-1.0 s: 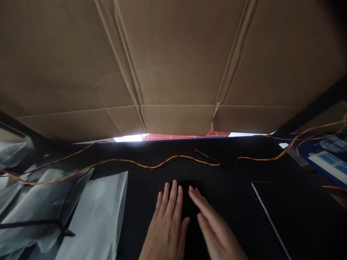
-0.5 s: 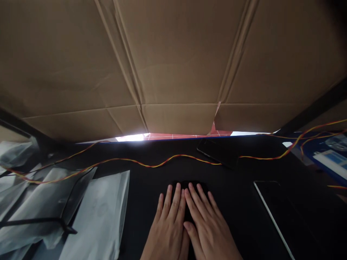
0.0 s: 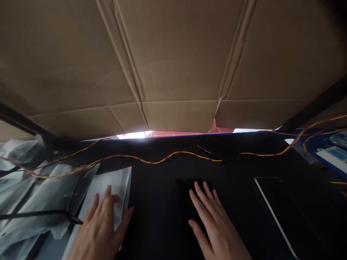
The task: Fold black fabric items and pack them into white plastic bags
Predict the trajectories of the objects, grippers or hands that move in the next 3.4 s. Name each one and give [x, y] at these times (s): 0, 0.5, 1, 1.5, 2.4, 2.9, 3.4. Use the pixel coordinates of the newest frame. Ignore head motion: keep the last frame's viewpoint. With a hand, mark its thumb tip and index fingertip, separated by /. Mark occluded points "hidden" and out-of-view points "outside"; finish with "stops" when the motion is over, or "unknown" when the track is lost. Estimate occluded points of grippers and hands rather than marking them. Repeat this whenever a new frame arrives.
folded black fabric: [193, 214] [195, 216] [197, 221] [189, 217] [182, 216] [172, 217] [171, 214]
translucent white plastic bag: [123, 209] [141, 210] [144, 205] [154, 209] [160, 214] [164, 214] [165, 212]
right hand: [196, 218]/[190, 194] [187, 242]/[181, 212] [208, 242]/[199, 212] [194, 224]/[179, 206] [173, 245]/[165, 224] [163, 253]/[156, 248] [187, 222]/[169, 213]

